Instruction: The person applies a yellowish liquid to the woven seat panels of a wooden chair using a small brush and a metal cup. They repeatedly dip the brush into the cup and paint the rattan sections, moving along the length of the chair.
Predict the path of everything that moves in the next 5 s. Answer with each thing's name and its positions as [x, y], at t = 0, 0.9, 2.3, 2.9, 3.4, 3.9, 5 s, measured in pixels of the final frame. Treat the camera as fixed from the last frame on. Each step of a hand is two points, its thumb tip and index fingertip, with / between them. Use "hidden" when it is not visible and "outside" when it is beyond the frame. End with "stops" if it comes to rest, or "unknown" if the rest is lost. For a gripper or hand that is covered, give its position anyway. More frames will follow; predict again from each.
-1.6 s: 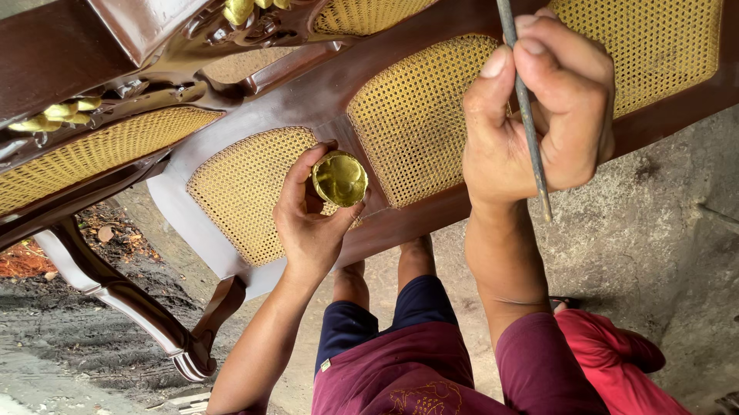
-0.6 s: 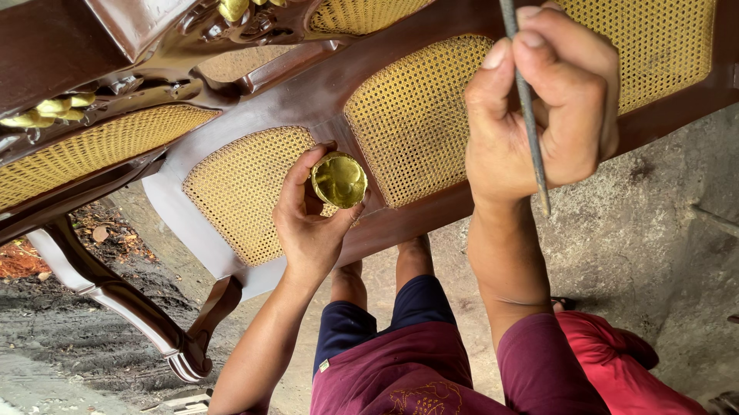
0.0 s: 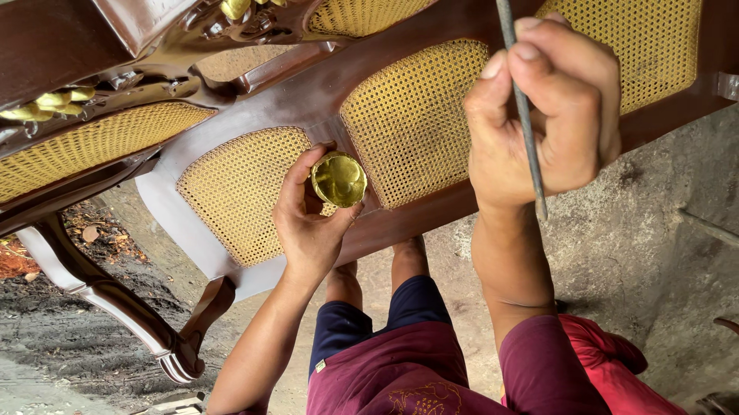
small metal cup of gold paint: [338, 180] [334, 181] [336, 183] [337, 184] [332, 204] [372, 255] [379, 315]
thin grey-handled paintbrush: [516, 71] [529, 68] [597, 25] [604, 17] [531, 183] [469, 328] [483, 335]
left hand: [361, 197]/[322, 148] [359, 196]/[319, 149] [361, 197]/[316, 155] [363, 197]/[314, 154] [357, 215]/[312, 179] [386, 268]/[354, 239] [396, 325]/[363, 301]
right hand: [505, 44]/[521, 48] [516, 46]/[537, 48] [556, 4]/outside [567, 10]/outside [528, 195]/[542, 179] [461, 328]/[473, 323] [496, 339]/[496, 332]

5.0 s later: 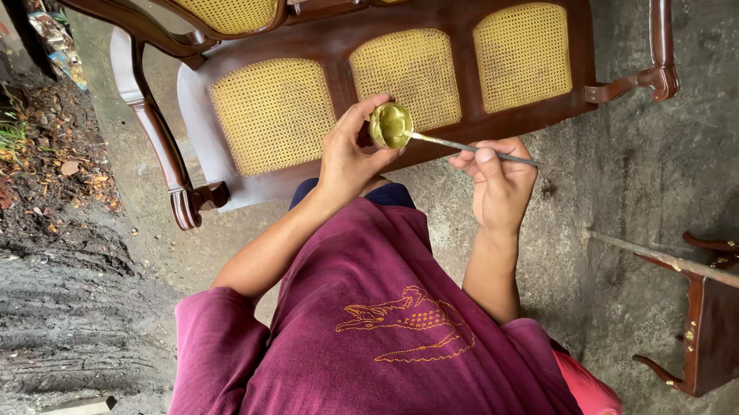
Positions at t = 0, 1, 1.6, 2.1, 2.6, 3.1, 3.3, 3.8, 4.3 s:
small metal cup of gold paint: [390, 126] [396, 33] [382, 7] [365, 29] [366, 35] stops
thin grey-handled paintbrush: [473, 149] [487, 44] outside outside outside outside outside outside outside
left hand: [399, 149]/[385, 96] [408, 55]/outside [393, 28]/outside [376, 46]/[355, 1] [378, 52]/[358, 9] stops
right hand: [484, 147]/[484, 144] [490, 40]/[489, 36] outside outside outside outside outside outside outside

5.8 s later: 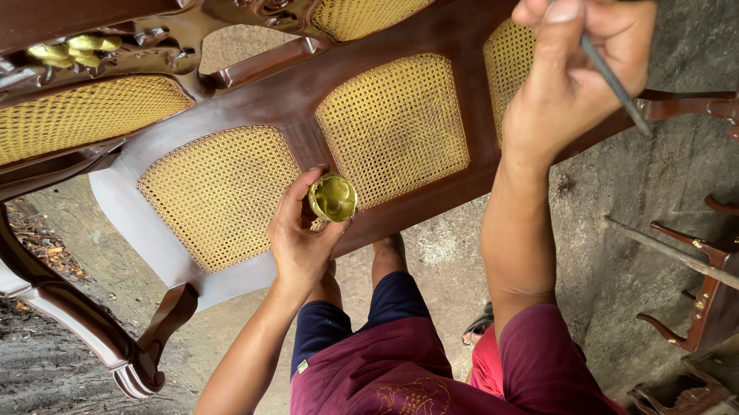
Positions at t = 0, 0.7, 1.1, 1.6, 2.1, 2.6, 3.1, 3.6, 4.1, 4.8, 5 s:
small metal cup of gold paint: [333, 198] [359, 173] [363, 181] [358, 178] [354, 160] [341, 165] [334, 169] stops
thin grey-handled paintbrush: [583, 41] [456, 239] [440, 243] [485, 188] [497, 167] [479, 36] [484, 23] [515, 19] [546, 22] [555, 28] [527, 32]
left hand: [349, 213]/[318, 170] [373, 191]/[343, 141] [377, 198]/[348, 150] [377, 195]/[343, 145] [377, 181]/[335, 125] [366, 183]/[326, 129] [359, 186]/[320, 136] [357, 188]/[320, 138] [354, 188]/[316, 138] [351, 194]/[319, 138] [352, 196]/[320, 141]
right hand: [567, 2]/[565, 17] [438, 233]/[453, 222] [417, 225]/[426, 219] [480, 189]/[482, 184] [506, 165]/[507, 155] [470, 47]/[490, 39] [473, 21]/[491, 13] [499, 8]/[512, 9] [549, 2]/[536, 12] [552, 12]/[540, 9] [515, 17]/[530, 13]

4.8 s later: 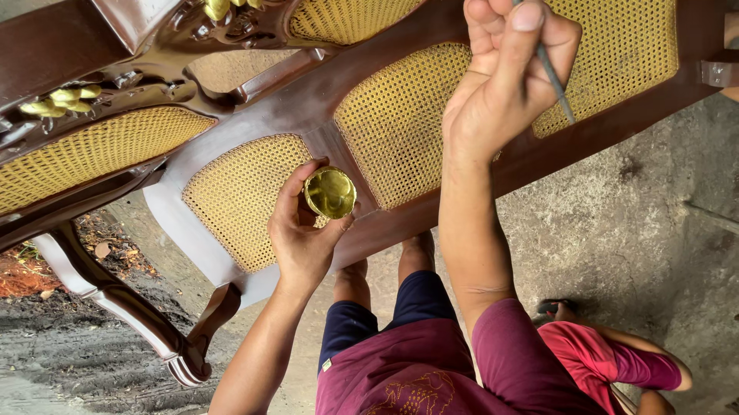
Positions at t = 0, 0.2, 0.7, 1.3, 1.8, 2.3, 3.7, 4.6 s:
small metal cup of gold paint: [330, 193] [332, 194] [329, 193] [347, 179] [345, 185] [342, 182] [334, 186] [331, 187]
thin grey-handled paintbrush: [535, 35] [501, 45] [497, 71] [429, 257] [413, 241] [471, 184] [510, 55] [496, 68]
left hand: [353, 211]/[316, 162] [354, 212]/[317, 164] [352, 211]/[314, 163] [363, 195]/[328, 152] [364, 198]/[325, 158] [363, 196]/[321, 154] [355, 202]/[317, 158] [352, 199]/[313, 156]
right hand: [527, 20]/[517, 15] [486, 31]/[501, 25] [489, 69]/[504, 62] [408, 243]/[425, 236] [390, 231]/[402, 224] [466, 179]/[466, 176] [503, 21]/[513, 27] [488, 37]/[500, 43]

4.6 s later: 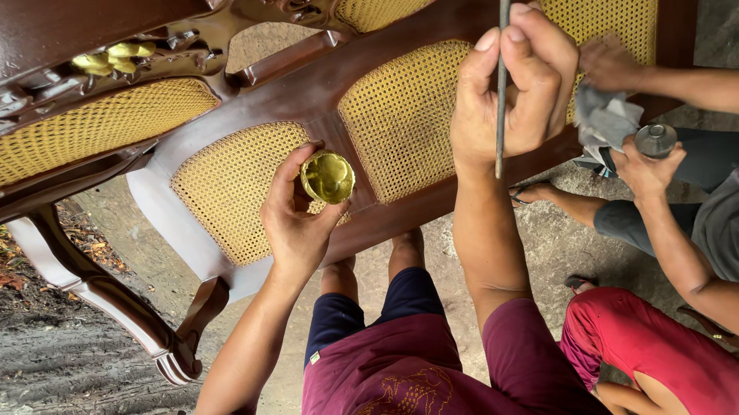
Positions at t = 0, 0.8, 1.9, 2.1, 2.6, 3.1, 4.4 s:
thin grey-handled paintbrush: [502, 58] [527, 54] [531, 46] [530, 42] [531, 49] [518, 41] [504, 43]
right hand: [496, 26]/[508, 32] [525, 16]/[535, 22] [525, 26]/[534, 33] [526, 20]/[533, 29] [525, 29]/[537, 31] [514, 16]/[522, 26] [494, 21]/[504, 24]

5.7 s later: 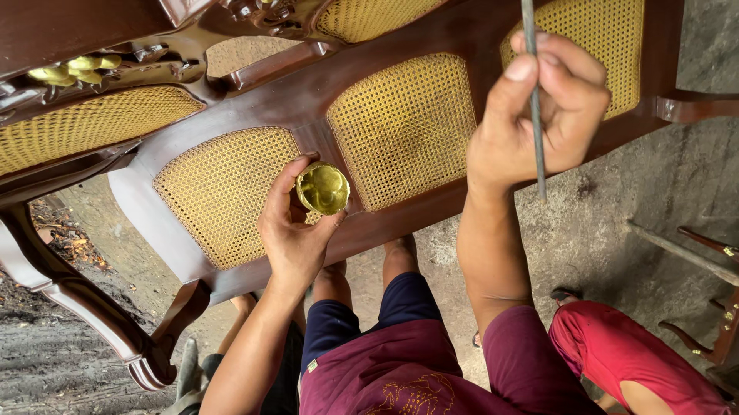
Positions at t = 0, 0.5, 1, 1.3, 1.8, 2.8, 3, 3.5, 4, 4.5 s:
small metal cup of gold paint: [322, 189] [319, 192] [338, 229] [359, 260] [355, 271] [316, 282] [318, 296] [338, 294] [349, 284] [345, 248]
thin grey-handled paintbrush: [532, 67] [489, 123] [496, 199] [495, 242] [507, 314] [420, 367] [396, 376] [403, 370] [461, 293] [480, 252]
left hand: [344, 205]/[306, 157] [341, 207]/[300, 164] [362, 240]/[315, 207] [381, 269]/[339, 239] [379, 278]/[331, 256] [341, 287]/[283, 274] [343, 296]/[283, 292] [361, 296]/[308, 288] [370, 288]/[320, 274] [372, 259]/[321, 230]
right hand: [528, 57]/[540, 62] [489, 137]/[503, 124] [493, 205]/[502, 190] [503, 253]/[510, 235] [489, 318]/[503, 300] [396, 363]/[403, 348] [375, 361]/[380, 370] [377, 352]/[387, 364] [453, 291]/[462, 282] [480, 246]/[480, 243]

